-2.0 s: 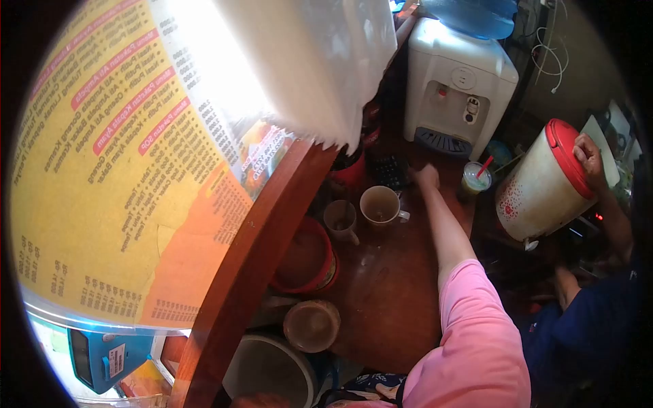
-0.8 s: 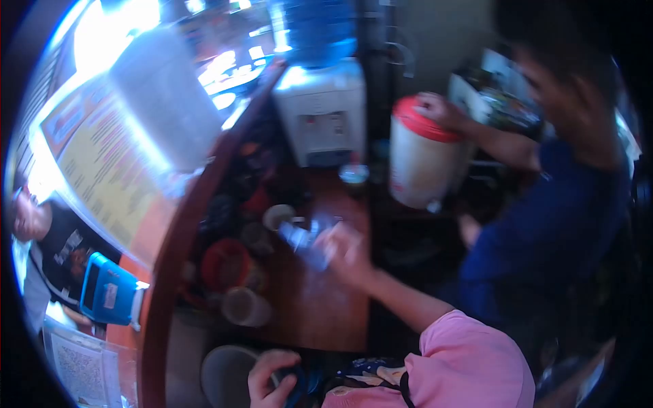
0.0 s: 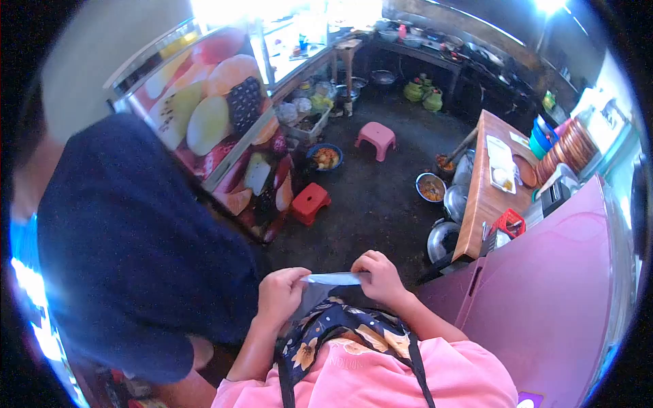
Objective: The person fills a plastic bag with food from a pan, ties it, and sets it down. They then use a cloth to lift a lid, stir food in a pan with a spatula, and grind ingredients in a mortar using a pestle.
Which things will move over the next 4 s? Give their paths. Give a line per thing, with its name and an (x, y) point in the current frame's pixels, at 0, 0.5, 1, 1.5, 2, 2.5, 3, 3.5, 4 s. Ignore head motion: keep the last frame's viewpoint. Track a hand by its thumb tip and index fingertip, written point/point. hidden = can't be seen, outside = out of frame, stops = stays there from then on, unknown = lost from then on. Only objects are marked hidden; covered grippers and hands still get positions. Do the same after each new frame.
clear plastic bag: (329, 283) (352, 167) (430, 142) (450, 105) (441, 84) (442, 69) (434, 48) (437, 42) (428, 34)
left hand: (304, 281)/(306, 273) (312, 154)/(313, 150) (407, 57)/(414, 49) (447, 25)/(446, 24) (436, 15)/(436, 14) (431, 28)/(432, 26) (449, 51)/(444, 50) (437, 44)/(436, 44) (424, 33)/(427, 33)
right hand: (363, 276)/(359, 271) (395, 166)/(394, 160) (433, 130)/(434, 131) (456, 100)/(457, 99) (447, 82)/(447, 80) (446, 67)/(447, 67) (446, 49)/(448, 51) (446, 46)/(446, 45) (433, 33)/(432, 33)

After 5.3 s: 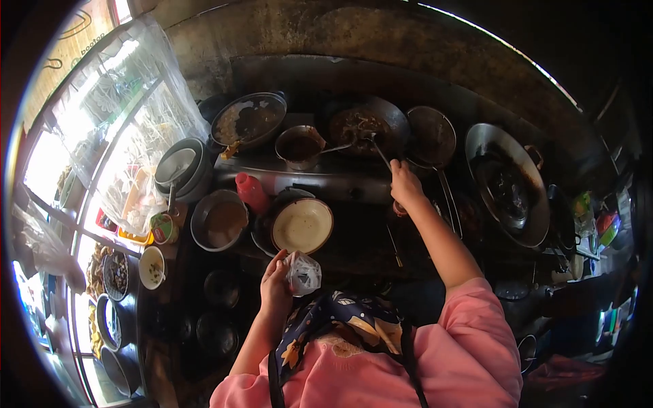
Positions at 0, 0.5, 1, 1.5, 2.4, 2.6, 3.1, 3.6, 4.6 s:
clear plastic bag: (303, 273) (277, 251) (253, 228) (255, 233) (256, 228) (252, 229) (249, 220) (262, 147) (367, 106)
long-handled metal ladle: (377, 149) (364, 137) (367, 119) (344, 124) (361, 137) (373, 132) (364, 136) (364, 134) (395, 83)
right hand: (394, 182)/(395, 168) (416, 170)/(414, 161) (392, 160)/(395, 155) (384, 152)/(381, 146) (392, 174)/(392, 167) (398, 166)/(399, 164) (402, 150)/(401, 152) (403, 160)/(401, 161) (432, 110)/(431, 114)

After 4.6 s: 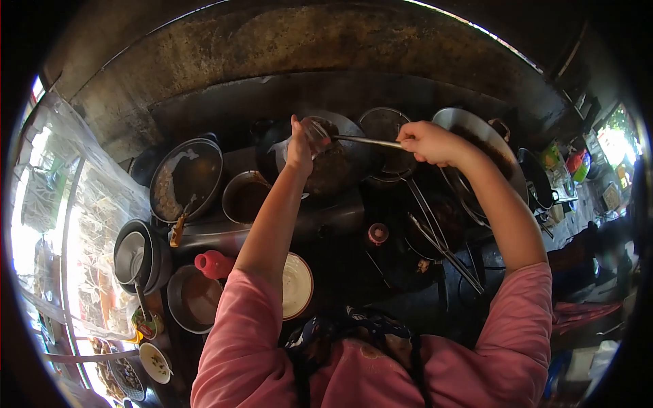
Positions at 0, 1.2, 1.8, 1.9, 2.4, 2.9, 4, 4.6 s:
clear plastic bag: (315, 137) (280, 144) (297, 136) (303, 132) (293, 131) (272, 135) (304, 130) (279, 135)
long-handled metal ladle: (362, 141) (360, 149) (354, 112) (346, 111) (350, 105) (342, 156) (338, 112) (352, 161)
left hand: (297, 120)/(299, 119) (263, 127)/(259, 113) (300, 130)/(281, 103) (307, 132)/(288, 103) (286, 124)/(270, 100) (262, 129)/(250, 103) (302, 129)/(284, 99) (269, 117)/(258, 94)
right hand: (406, 145)/(404, 148) (397, 158)/(394, 156) (399, 101)/(396, 109) (387, 101)/(387, 109) (398, 129)/(399, 123) (366, 165)/(367, 167) (384, 111)/(375, 107) (386, 182)/(384, 177)

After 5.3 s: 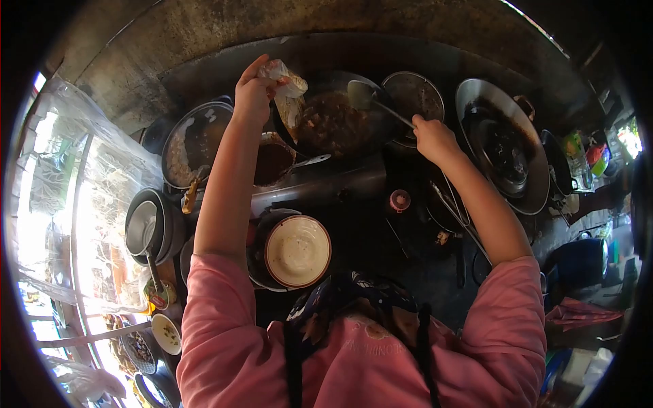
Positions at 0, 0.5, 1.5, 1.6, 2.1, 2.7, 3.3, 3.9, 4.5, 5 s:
clear plastic bag: (289, 98) (294, 100) (303, 103) (302, 100) (310, 99) (306, 92) (296, 93) (298, 99) (325, 99) (321, 90)
long-handled metal ladle: (388, 109) (386, 137) (387, 129) (394, 123) (393, 72) (388, 80) (369, 144) (396, 131) (384, 68) (379, 61)
left hand: (271, 83)/(267, 57) (275, 84)/(272, 59) (288, 84)/(279, 57) (287, 86)/(282, 58) (299, 86)/(288, 61) (296, 74)/(280, 54) (279, 74)/(269, 53) (285, 87)/(278, 60) (322, 86)/(312, 58) (312, 74)/(298, 54)
right hand: (416, 133)/(418, 130) (417, 149)/(415, 151) (418, 139)/(416, 141) (428, 133)/(426, 135) (449, 72)/(442, 75) (431, 100)/(426, 93) (396, 152)/(393, 154) (432, 140)/(428, 142) (426, 59)/(426, 66) (431, 95)/(428, 90)

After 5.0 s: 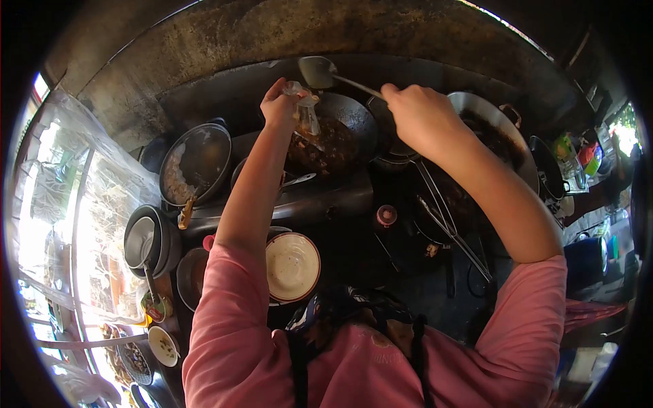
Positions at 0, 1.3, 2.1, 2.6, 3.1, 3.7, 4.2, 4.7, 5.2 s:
clear plastic bag: (305, 112) (363, 247) (369, 247) (365, 250) (371, 236) (371, 269) (427, 336) (447, 358) (500, 407)
long-handled metal ladle: (353, 84) (372, 164) stops
left hand: (296, 98)/(284, 79) (360, 241)/(356, 236) (349, 236)/(349, 236) (362, 251)/(350, 219) (377, 243)/(369, 232) (378, 257)/(377, 254) (408, 319)/(416, 321) (449, 347)/(457, 351) (501, 407)/(502, 405)
right hand: (400, 112)/(398, 107) (376, 235)/(374, 236) (390, 242)/(390, 239) (375, 242)/(375, 237) (366, 258)/(355, 248) (401, 258)/(399, 273) (403, 301)/(391, 305) (461, 352)/(462, 347) outside

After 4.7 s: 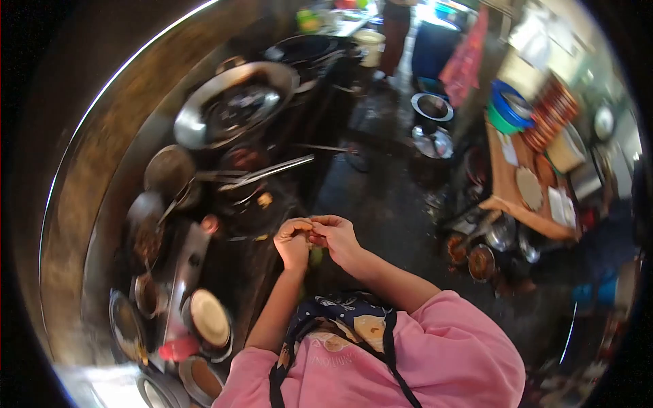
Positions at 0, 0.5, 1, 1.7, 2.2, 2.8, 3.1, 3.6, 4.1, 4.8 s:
clear plastic bag: (315, 240) (480, 189) (515, 183) (529, 175) (574, 190) (568, 203) (578, 134) hidden hidden hidden
left hand: (305, 232)/(309, 227) (480, 188)/(479, 186) (519, 180)/(518, 181) (528, 174)/(528, 176) (592, 158)/(593, 158) (581, 156)/(582, 155) (581, 152)/(581, 150) (560, 205)/(558, 186) (350, 330)/(346, 299) (243, 263)/(228, 250)
right hand: (314, 223)/(312, 219) (484, 195)/(488, 182) (522, 181)/(524, 180) (537, 171)/(539, 170) (582, 185)/(582, 187) (578, 222)/(576, 228) (571, 223)/(571, 229) (500, 214)/(501, 216) (341, 211)/(337, 209) (234, 109)/(225, 108)

